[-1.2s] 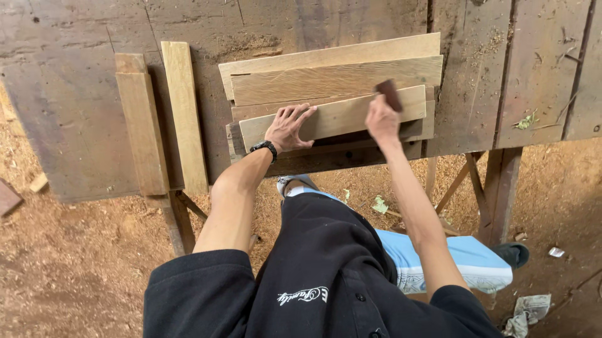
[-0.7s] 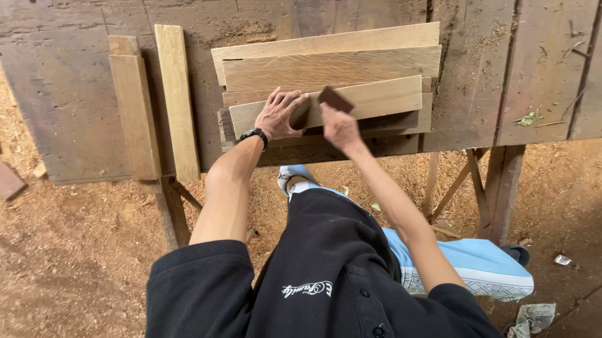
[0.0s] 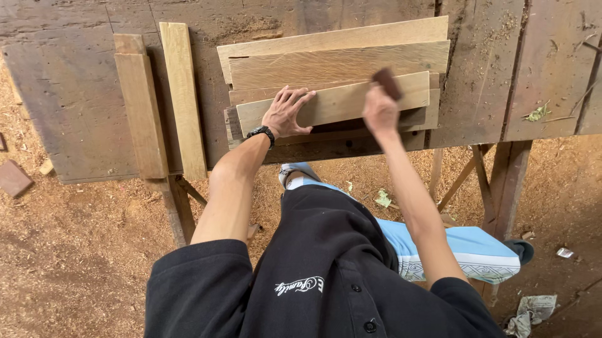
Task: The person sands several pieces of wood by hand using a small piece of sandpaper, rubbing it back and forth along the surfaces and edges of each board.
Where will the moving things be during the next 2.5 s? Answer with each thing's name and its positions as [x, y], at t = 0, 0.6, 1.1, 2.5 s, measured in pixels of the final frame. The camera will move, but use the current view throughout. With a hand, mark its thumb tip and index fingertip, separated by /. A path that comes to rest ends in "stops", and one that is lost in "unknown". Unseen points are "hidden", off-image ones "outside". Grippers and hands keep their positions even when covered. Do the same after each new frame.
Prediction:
small dark brown sandpaper piece: [388, 84] [387, 76] [352, 88] [342, 78]
left hand: [311, 130]/[314, 90] [311, 130]/[315, 89] [310, 126]/[314, 85] [309, 124]/[302, 75]
right hand: [374, 91]/[372, 91] [376, 89]/[374, 93] [346, 100]/[345, 94] [339, 88]/[340, 89]

